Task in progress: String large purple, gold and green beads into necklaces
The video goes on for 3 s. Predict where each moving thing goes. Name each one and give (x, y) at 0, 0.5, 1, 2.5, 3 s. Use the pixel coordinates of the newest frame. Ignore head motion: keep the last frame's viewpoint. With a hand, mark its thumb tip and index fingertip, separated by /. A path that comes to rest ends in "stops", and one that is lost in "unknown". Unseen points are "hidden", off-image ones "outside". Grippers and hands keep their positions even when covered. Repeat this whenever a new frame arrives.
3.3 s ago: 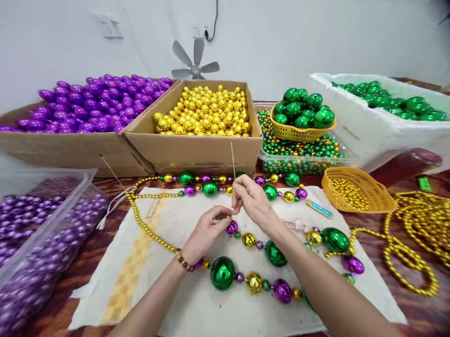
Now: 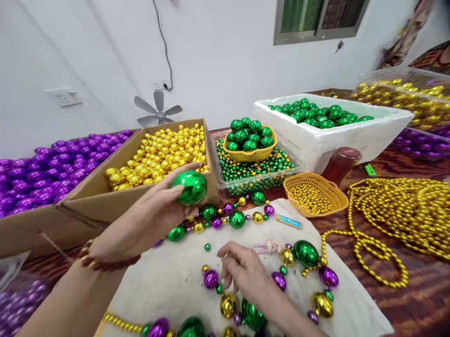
long beading needle: (200, 248) (179, 238) (190, 263) (169, 251) (194, 227)
large green bead: (189, 187) (165, 271) (150, 254) (175, 267) (203, 246)
left hand: (186, 183)/(197, 167) (162, 270)/(162, 248) (139, 250)/(149, 236) (163, 267)/(171, 246) (181, 246)/(186, 239)
right hand: (226, 260)/(218, 260) (198, 264)/(197, 267) (205, 285)/(203, 290) (191, 279)/(189, 289) (207, 261)/(211, 267)

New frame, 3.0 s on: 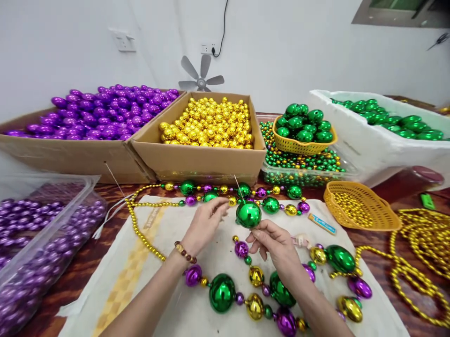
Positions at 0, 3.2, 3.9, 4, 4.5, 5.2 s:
long beading needle: (241, 195) (246, 213) (247, 211) (249, 217) (218, 222) (211, 223)
large green bead: (248, 214) (254, 235) (258, 237) (256, 234) (233, 241) (224, 240)
small purple bead: hidden hidden (260, 203) (247, 200) (202, 199) (200, 206)
short string of small purple beads: hidden (224, 197) (259, 220) stops
left hand: (229, 208)/(232, 203) (241, 203)/(241, 198) (265, 209)/(264, 204) (249, 201)/(249, 197) (201, 200)/(205, 198) (199, 206)/(201, 200)
right hand: (253, 228)/(253, 234) (264, 249)/(257, 257) (268, 251)/(261, 260) (267, 250)/(261, 262) (247, 255)/(244, 266) (236, 253)/(233, 263)

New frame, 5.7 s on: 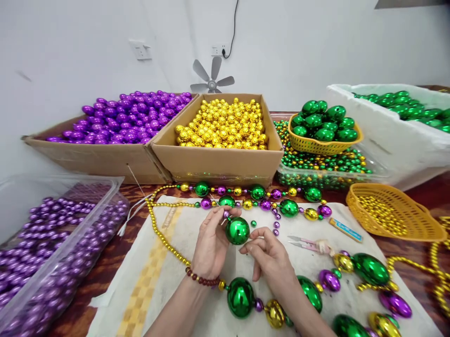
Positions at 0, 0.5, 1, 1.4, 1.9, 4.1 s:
purple, gold and green necklace in progress: (275, 313) (275, 313) (277, 309) (278, 310) (276, 312) (274, 323)
long beading needle: (233, 225) (231, 194) (270, 185) (272, 163) (277, 145) (208, 185)
long beading needle: (137, 182) (137, 182) (137, 182) (137, 182) (137, 182) (118, 202)
large green bead: (237, 230) (239, 224) (249, 239) (242, 229) (242, 241) (220, 262)
small purple bead: (226, 214) (235, 207) hidden hidden hidden (215, 241)
left hand: (224, 209)/(229, 207) (237, 199)/(239, 200) (258, 216)/(260, 220) (254, 209)/(258, 212) (244, 221)/(245, 220) (114, 240)/(116, 230)
right hand: (249, 242)/(251, 242) (258, 221)/(258, 222) (270, 178)/(268, 184) (263, 183)/(262, 188) (271, 161)/(269, 167) (212, 207)/(211, 212)

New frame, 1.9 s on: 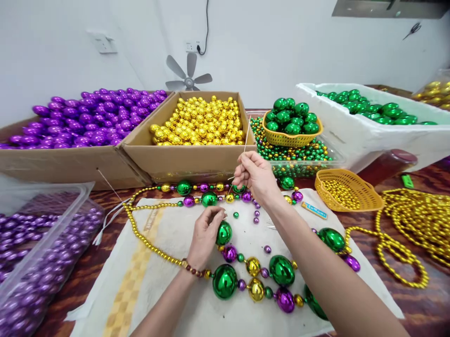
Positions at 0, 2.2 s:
purple, gold and green necklace in progress: (256, 288) (256, 299)
long beading needle: (246, 140) (186, 183)
long beading needle: (110, 185) (88, 211)
large green bead: (223, 232) (202, 253)
left hand: (224, 213)/(225, 213) (87, 250)/(89, 240)
right hand: (242, 155)/(242, 161) (192, 204)/(192, 209)

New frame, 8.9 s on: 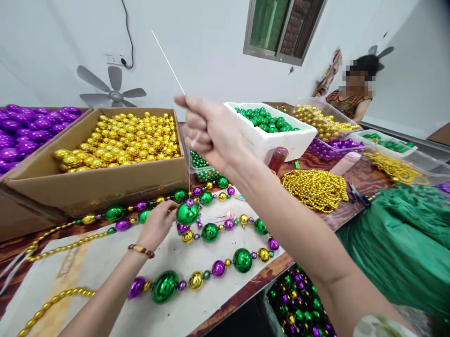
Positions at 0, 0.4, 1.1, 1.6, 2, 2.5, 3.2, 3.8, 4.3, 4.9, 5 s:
purple, gold and green necklace in progress: (243, 259) (215, 273) (211, 280) (211, 280) (199, 286) (179, 285) stops
long beading needle: (169, 65) (237, 181) (151, 128) (54, 164) (129, 184) (157, 186) (152, 195) (160, 223) (178, 212) (153, 242) (151, 244)
large green bead: (187, 213) (206, 210) (194, 220) (194, 220) (157, 245) (164, 243) stops
small purple bead: (189, 202) hidden hidden hidden hidden (124, 251) (124, 251) (124, 251) (124, 251) hidden hidden
left hand: (177, 210)/(179, 211) (247, 163)/(241, 169) (176, 203)/(180, 206) (145, 256)/(149, 227) (163, 246)/(171, 233) (155, 245)/(165, 228) (134, 247)/(133, 258) (99, 159)/(93, 159) unknown
right hand: (185, 97)/(184, 106) (239, 195)/(236, 201) (173, 161)/(171, 167) (85, 192)/(76, 195) (138, 197)/(137, 199) (164, 201)/(165, 203) (155, 216)/(155, 222) (167, 239)/(166, 248) (182, 235)/(178, 239) (164, 256)/(162, 265) (164, 260)/(162, 268)

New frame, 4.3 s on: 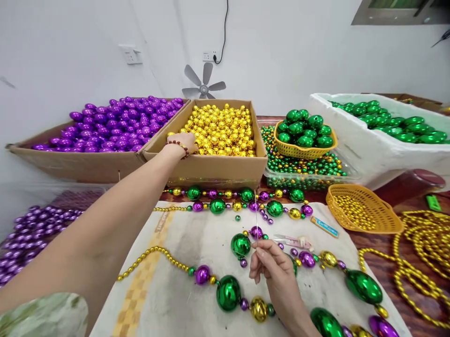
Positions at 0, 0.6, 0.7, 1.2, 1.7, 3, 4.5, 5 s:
long beading needle: (256, 215) (227, 237) (224, 237) (222, 245) (223, 246) (229, 228) (212, 208) (270, 198)
medium gold bead: hidden (202, 220) (203, 218) (204, 214) (206, 215) (236, 244) (215, 233) (216, 242)
right hand: (259, 247)/(253, 248) (238, 261)/(233, 267) (236, 264)/(231, 269) (238, 272)/(232, 277) (237, 271)/(232, 274) (244, 258)/(238, 264) (227, 238)/(232, 214) (282, 192)/(280, 196)

